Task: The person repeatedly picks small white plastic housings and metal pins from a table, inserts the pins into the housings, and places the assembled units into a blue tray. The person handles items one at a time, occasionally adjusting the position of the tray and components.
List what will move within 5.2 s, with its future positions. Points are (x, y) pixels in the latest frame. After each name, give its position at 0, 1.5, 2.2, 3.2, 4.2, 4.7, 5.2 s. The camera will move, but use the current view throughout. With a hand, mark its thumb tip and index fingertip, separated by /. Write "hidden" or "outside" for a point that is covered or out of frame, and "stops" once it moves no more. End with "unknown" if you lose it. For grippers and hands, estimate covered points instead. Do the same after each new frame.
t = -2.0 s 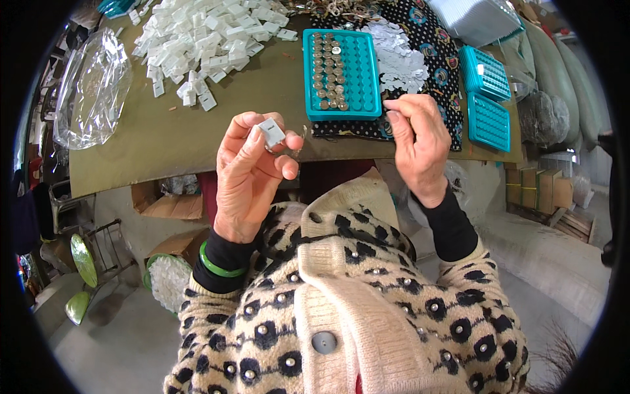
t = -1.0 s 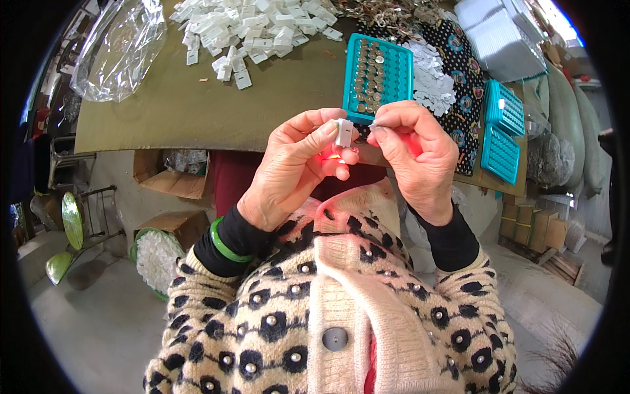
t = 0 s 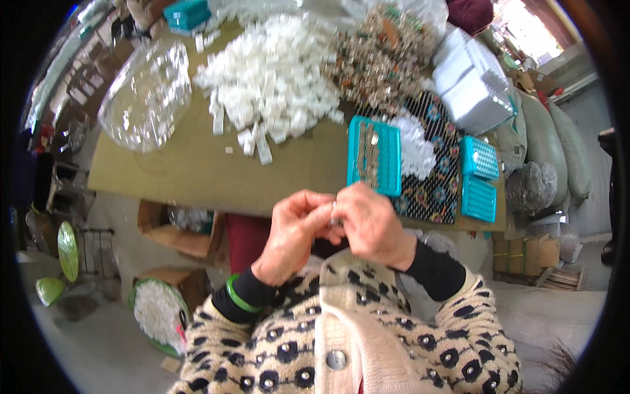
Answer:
white plastic housing: (335, 211) (385, 232) (335, 188) (314, 167) (313, 187) (309, 187) (306, 212)
small circuit board with coiled wire: hidden hidden hidden (357, 98) (345, 173) (346, 181) (329, 189)
small circuit board with coiled wire: hidden hidden hidden (352, 91) (339, 174) (335, 179) (321, 193)
left hand: (328, 205)/(333, 204) (382, 224)/(381, 221) (325, 179)/(333, 176) (308, 150)/(322, 149) (341, 182)/(338, 174) (338, 185)/(333, 176) (306, 189)/(313, 186)
right hand: (341, 222)/(341, 215) (398, 229)/(400, 227) (363, 131)/(366, 135) (349, 102)/(339, 99) (354, 174)/(353, 172) (349, 184)/(347, 175) (335, 196)/(334, 187)

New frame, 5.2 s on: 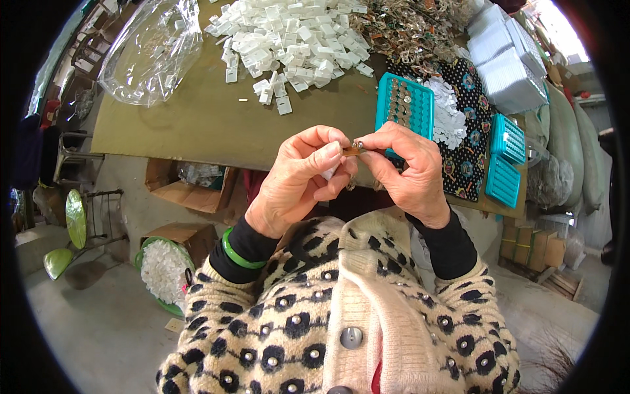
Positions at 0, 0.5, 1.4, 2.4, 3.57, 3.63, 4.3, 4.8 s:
white plastic housing: (330, 171) (315, 177) hidden hidden (310, 149) (311, 149) (322, 155) hidden
white plastic housing: (269, 90) (269, 90) (269, 87) (344, 124) (331, 127) (328, 124) (330, 119) (352, 134)
small circuit board with coiled wire: (358, 147) (334, 155) (333, 153) (361, 137) (344, 137) (343, 137) (343, 130) (347, 146)
small circuit board with coiled wire: (348, 151) (329, 160) (212, 105) hidden hidden hidden hidden hidden
left hand: (333, 145)/(340, 142) (313, 147)/(320, 157) (268, 96)/(257, 92) (334, 139)/(341, 118) (336, 138)/(326, 127) (334, 135)/(327, 126) (332, 124)/(333, 113) (349, 149)/(347, 138)
right hand: (363, 156)/(363, 145) (351, 154)/(347, 152) (343, 153)/(338, 150) (370, 136)/(371, 134) (357, 141)/(354, 136) (356, 139)/(356, 135) (359, 149)/(362, 148) (354, 151)/(356, 136)

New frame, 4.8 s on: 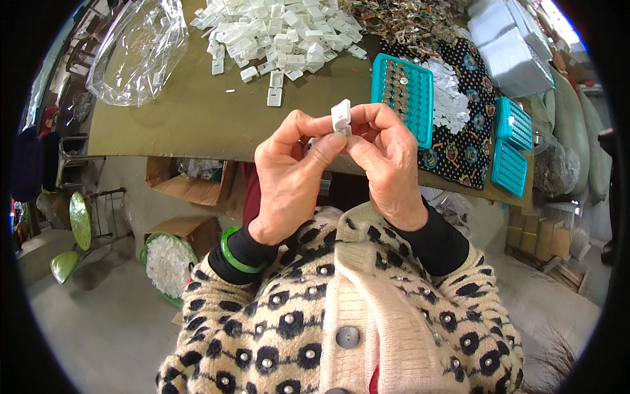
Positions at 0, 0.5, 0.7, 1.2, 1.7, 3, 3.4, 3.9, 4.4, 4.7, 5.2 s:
white plastic housing: (342, 120) (343, 134) (343, 136) (354, 117) (353, 106) (356, 105) (341, 117) (353, 108) (357, 107) (356, 114) (355, 112)
small circuit board with coiled wire: (338, 133) (343, 149) (340, 143) (350, 124) (349, 115) hidden (341, 129) hidden hidden hidden (358, 125)
silver button cell batteries: hidden hidden hidden hidden (413, 78) (354, 116) hidden hidden hidden hidden (363, 131)
silver button cell battery: hidden hidden hidden hidden hidden hidden hidden (403, 90) (384, 117) (375, 122) (371, 117)
left hand: (339, 136)/(337, 125) (338, 144)/(343, 132) (341, 144)/(345, 134) (353, 130)/(349, 119) (348, 120)/(352, 105) (357, 126)/(356, 111) (339, 127)/(335, 121) (352, 111)/(357, 109) (357, 100)/(360, 112) (357, 100)/(355, 122) (348, 127)/(356, 112)
right hand: (346, 138)/(347, 122) (406, 82)/(408, 83) (401, 62)/(404, 63) (405, 71)/(406, 67) (420, 78)/(420, 72) (365, 134)/(358, 113) (412, 88)/(408, 77) (409, 91)/(410, 88) (390, 119)/(393, 114) (382, 124)/(384, 119) (376, 122)/(381, 116)

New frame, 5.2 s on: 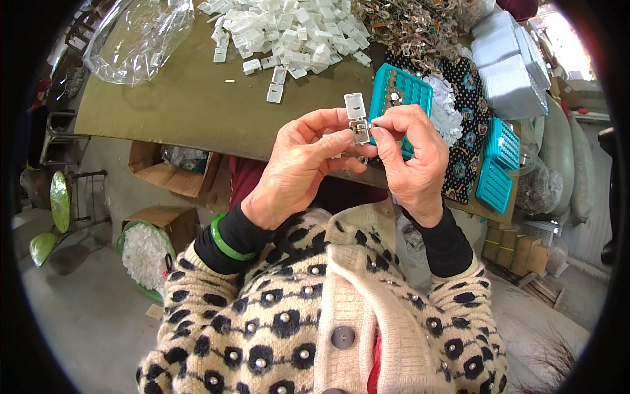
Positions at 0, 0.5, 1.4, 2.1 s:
white plastic housing: (357, 118) (354, 117) (366, 122) (353, 135)
small circuit board with coiled wire: (358, 131) (352, 131) (359, 130) (346, 136)
silver button cell battery: (372, 125) (359, 126) (365, 131) hidden
left hand: (349, 133)/(357, 118) (340, 132)/(349, 119) (351, 130)/(352, 122) (335, 138)/(340, 127)
right hand: (376, 130)/(382, 125) (366, 127)/(369, 119) (375, 114)/(370, 90) (355, 144)/(357, 127)

